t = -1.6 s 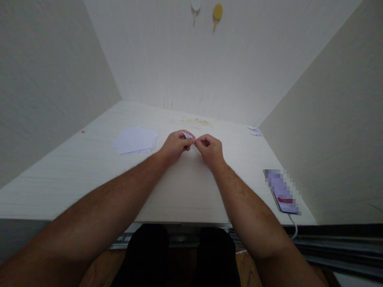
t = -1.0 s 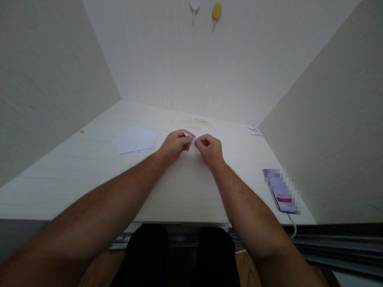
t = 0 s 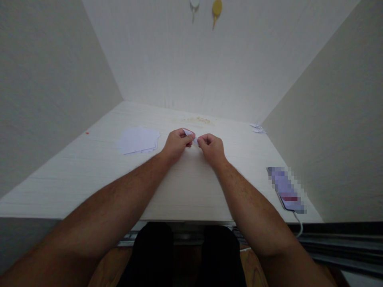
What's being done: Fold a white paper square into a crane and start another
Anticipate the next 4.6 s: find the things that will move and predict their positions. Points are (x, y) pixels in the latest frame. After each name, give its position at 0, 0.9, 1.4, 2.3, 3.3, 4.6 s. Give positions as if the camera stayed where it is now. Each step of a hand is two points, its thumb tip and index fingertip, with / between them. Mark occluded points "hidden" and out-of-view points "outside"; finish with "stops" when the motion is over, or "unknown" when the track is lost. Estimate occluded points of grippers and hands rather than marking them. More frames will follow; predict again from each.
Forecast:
folded white origami paper: (191, 136) (193, 136) (198, 134) stops

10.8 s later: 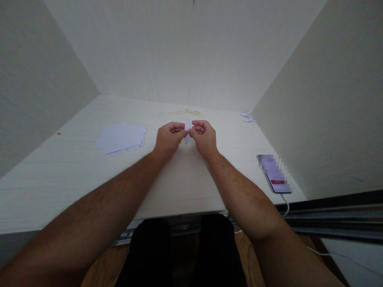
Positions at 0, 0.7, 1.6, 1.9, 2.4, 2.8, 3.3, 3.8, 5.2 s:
right hand: (188, 129)/(192, 124) (187, 130)/(190, 132) (187, 129)/(191, 130) stops

